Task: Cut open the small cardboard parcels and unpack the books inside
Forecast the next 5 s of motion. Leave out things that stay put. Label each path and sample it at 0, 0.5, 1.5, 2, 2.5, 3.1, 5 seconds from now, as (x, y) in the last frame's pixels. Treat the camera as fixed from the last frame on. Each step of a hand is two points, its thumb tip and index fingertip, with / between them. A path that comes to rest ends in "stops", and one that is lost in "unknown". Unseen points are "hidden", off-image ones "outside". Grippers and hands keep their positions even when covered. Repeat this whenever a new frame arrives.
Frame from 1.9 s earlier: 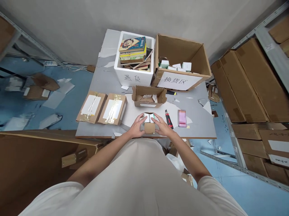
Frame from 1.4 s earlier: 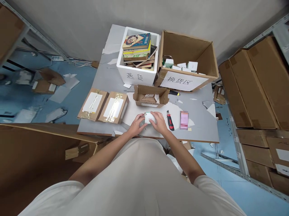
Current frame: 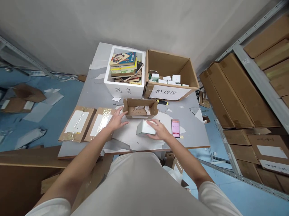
green and white product box: (146, 128) (205, 69) (182, 81) stops
small cardboard box with paper padding: (140, 109) (140, 109) (140, 109) (140, 113) (180, 160) (195, 212) hidden
left hand: (129, 122)/(128, 113) (128, 117)/(127, 112) (128, 126)/(122, 116) (131, 126)/(127, 118) (159, 163)/(163, 152) (169, 164)/(171, 156) (103, 141)/(93, 135)
right hand: (148, 135)/(146, 122) (207, 71)/(218, 65) unknown

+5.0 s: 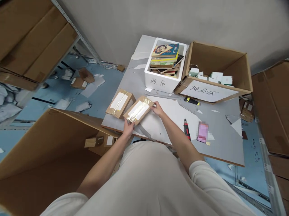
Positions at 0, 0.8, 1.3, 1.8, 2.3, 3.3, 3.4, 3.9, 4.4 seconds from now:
small taped cardboard parcel: (139, 110) (169, 124) (168, 124) (166, 124) stops
left hand: (136, 122)/(128, 116) (158, 125)/(157, 114) (157, 130)/(157, 122) (155, 125)/(155, 122) unknown
right hand: (149, 107)/(152, 103) (181, 135)/(182, 136) (176, 136)/(179, 130) (178, 129)/(178, 126) (176, 138)/(176, 130) (179, 135)/(179, 128) (176, 136)/(178, 129) (181, 132)/(179, 128) (176, 141)/(178, 130)

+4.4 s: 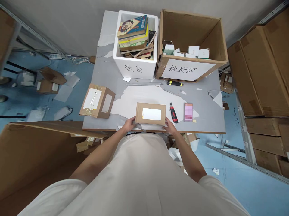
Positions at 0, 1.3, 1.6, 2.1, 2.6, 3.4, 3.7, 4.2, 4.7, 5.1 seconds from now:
small taped cardboard parcel: (151, 114) (151, 108) (148, 108) (150, 107) (150, 107) (151, 106) stops
red and black utility knife: (173, 113) (174, 108) (156, 104) (144, 107) (149, 107) (177, 111) (175, 113) (174, 114) (174, 116) (175, 123)
left hand: (137, 124)/(138, 117) (143, 117)/(143, 112) (143, 118)/(147, 114) (143, 117)/(146, 113) (142, 116)/(146, 113) (151, 116)/(148, 107) (153, 115)/(151, 98) stops
right hand: (163, 127)/(163, 115) (174, 113)/(176, 108) (162, 110)/(158, 101) (154, 109)/(144, 105) (160, 109)/(150, 105) (180, 116)/(179, 109) (177, 117)/(175, 111) (176, 117)/(174, 111) (177, 120)/(174, 114) (178, 126)/(176, 120)

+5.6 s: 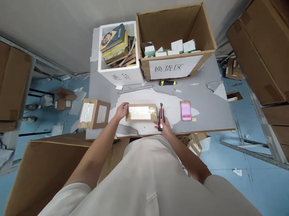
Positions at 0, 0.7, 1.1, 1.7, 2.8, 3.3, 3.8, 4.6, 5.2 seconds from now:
red and black utility knife: (161, 117) (162, 114) (159, 118) (165, 111) (165, 117) (171, 124) (165, 106) (161, 104) (164, 116)
left hand: (128, 104)/(129, 104) (136, 119)/(131, 116) (130, 102)/(130, 99) (134, 119)/(129, 104) (140, 121)/(134, 103) (141, 118)/(134, 101) (136, 118)/(133, 109) (131, 112)/(132, 113) (135, 127)/(135, 121)
right hand: (161, 118)/(162, 116) (160, 118)/(162, 115) (159, 120)/(160, 118) (164, 115)/(166, 108) (167, 122)/(164, 114) (171, 127)/(174, 119) (161, 113)/(165, 107) (157, 108)/(162, 107) (160, 123)/(163, 119)

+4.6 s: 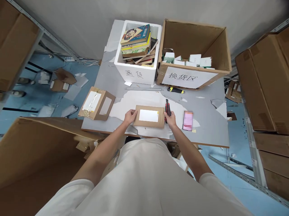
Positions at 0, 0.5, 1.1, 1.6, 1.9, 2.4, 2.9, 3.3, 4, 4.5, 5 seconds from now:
small taped cardboard parcel: (149, 116) (149, 116) (151, 113) (151, 109) (151, 109) (151, 107) (151, 107) (151, 107) (152, 108) (153, 107) (150, 108)
red and black utility knife: (168, 110) (168, 122) (170, 106) (172, 102) (151, 109) (144, 107) (175, 109) (179, 112) (174, 116) (178, 125) (169, 113)
left hand: (137, 111)/(136, 112) (137, 127)/(137, 120) (137, 114)/(137, 116) (142, 115)/(141, 113) (143, 118)/(144, 115) (141, 116)/(144, 114) (142, 115)/(143, 113) (142, 115)/(143, 108) (146, 117)/(148, 99) (146, 117)/(148, 99) (139, 101)/(139, 101)
right hand: (164, 112)/(168, 112) (164, 128)/(166, 124) (166, 110)/(169, 112) (169, 109)/(170, 104) (157, 114)/(150, 108) (153, 109)/(144, 107) (185, 111)/(172, 109) (182, 116)/(181, 108) (174, 121)/(174, 113) (180, 128)/(179, 121) (169, 113)/(168, 112)

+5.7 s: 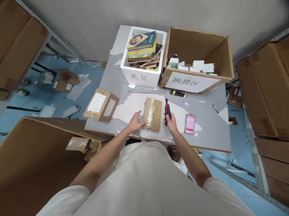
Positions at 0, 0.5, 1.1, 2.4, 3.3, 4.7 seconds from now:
small taped cardboard parcel: (153, 115) (153, 115) (147, 115) (148, 116) (146, 114) (145, 115)
red and black utility knife: (168, 112) (165, 127) (170, 115) (168, 133) (170, 123) (167, 134)
left hand: (143, 123)/(142, 111) (148, 102)/(148, 99) (138, 122)/(141, 105) (142, 124)/(143, 107) (139, 120)/(140, 113) (140, 123)/(131, 109)
right hand: (166, 115)/(166, 113) (165, 129)/(165, 128) (168, 119)/(169, 116) (169, 137)/(168, 130) (169, 130)/(172, 123) (158, 120)/(158, 119)

